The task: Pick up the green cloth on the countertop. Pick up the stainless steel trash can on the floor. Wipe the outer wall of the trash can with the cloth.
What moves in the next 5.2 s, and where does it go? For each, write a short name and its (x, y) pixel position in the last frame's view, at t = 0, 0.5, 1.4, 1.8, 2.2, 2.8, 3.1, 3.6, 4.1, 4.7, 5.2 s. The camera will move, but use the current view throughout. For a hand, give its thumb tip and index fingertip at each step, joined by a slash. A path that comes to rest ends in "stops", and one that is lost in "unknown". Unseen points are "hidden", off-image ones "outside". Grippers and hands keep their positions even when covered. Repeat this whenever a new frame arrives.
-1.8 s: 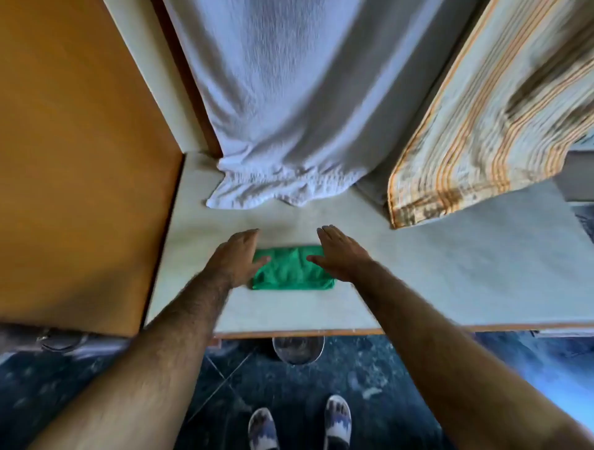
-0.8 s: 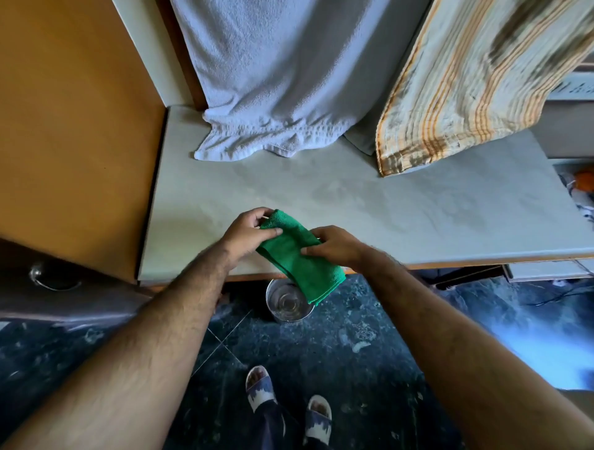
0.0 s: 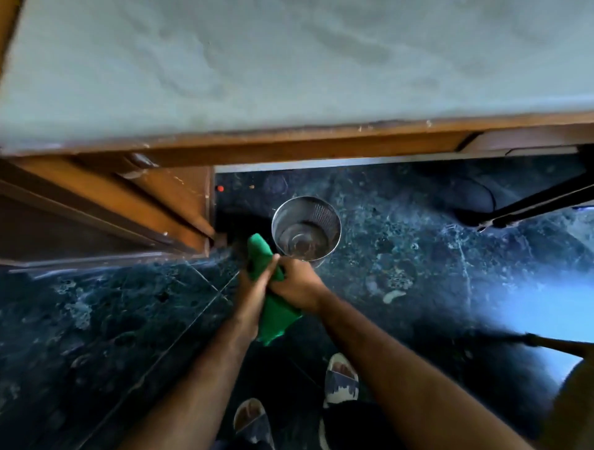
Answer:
green cloth: (269, 295) (256, 271) (287, 231) (288, 224) (270, 246) (295, 235) (267, 254) (308, 232) (285, 233) (282, 230) (300, 239)
perforated stainless steel trash can: (306, 231) (306, 231) (295, 249) (297, 252) (287, 267) (291, 260) (289, 256) (297, 258) (295, 253) (295, 254) (287, 261)
left hand: (276, 257)/(267, 260) (255, 256)/(266, 257) (289, 234)/(281, 219) (293, 227)/(286, 214) (267, 230)/(270, 238) (296, 221)/(294, 219) (262, 236)/(260, 242) (311, 233)/(303, 224) (288, 231)/(279, 230) (285, 229)/(273, 224) (301, 248)/(288, 233)
right hand: (268, 284)/(269, 276) (299, 269)/(308, 243) (293, 252)/(303, 246) (296, 256)/(302, 248) (301, 268)/(302, 260) (307, 257)/(304, 251) (307, 263)/(303, 253) (326, 258)/(324, 246) (315, 251)/(313, 248) (316, 255)/(313, 248) (319, 271)/(314, 263)

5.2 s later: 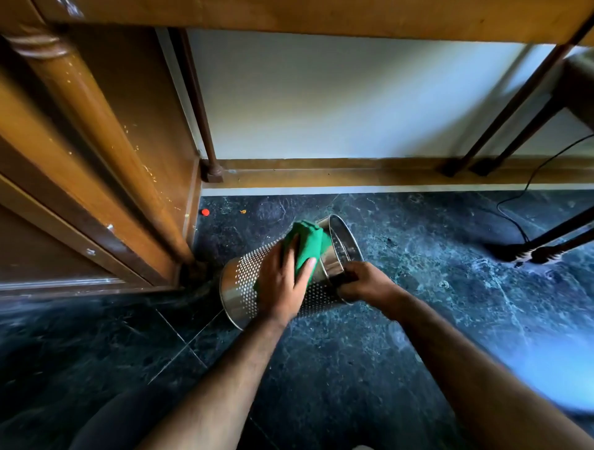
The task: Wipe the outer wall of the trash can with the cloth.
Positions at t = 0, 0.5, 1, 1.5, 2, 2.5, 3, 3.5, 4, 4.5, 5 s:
green cloth: (309, 245) (286, 248) (269, 268) (303, 245) (318, 234) (268, 279) (302, 248) (286, 241) (271, 251) (260, 241) (284, 167)
perforated stainless steel trash can: (290, 274) (299, 262) (296, 267) (299, 276) (291, 283) (303, 295) (308, 278) (308, 271) (314, 251) (320, 231) (320, 231)
left hand: (309, 260)/(291, 241) (285, 225)/(282, 235) (265, 251)/(255, 263) (304, 248)/(294, 243) (320, 214)/(314, 215) (269, 252)/(265, 272) (306, 251)/(294, 243) (287, 221)/(287, 232) (255, 226)/(257, 225) (239, 212)/(242, 214) (252, 127)/(261, 169)
right hand: (336, 295)/(329, 282) (324, 279)/(319, 267) (329, 269)/(325, 260) (318, 260)/(318, 251) (334, 286)/(326, 276) (324, 269)/(325, 267) (335, 253)/(333, 253) (314, 255)/(316, 254) (304, 259)/(304, 254) (301, 257)/(297, 245) (332, 191)/(303, 162)

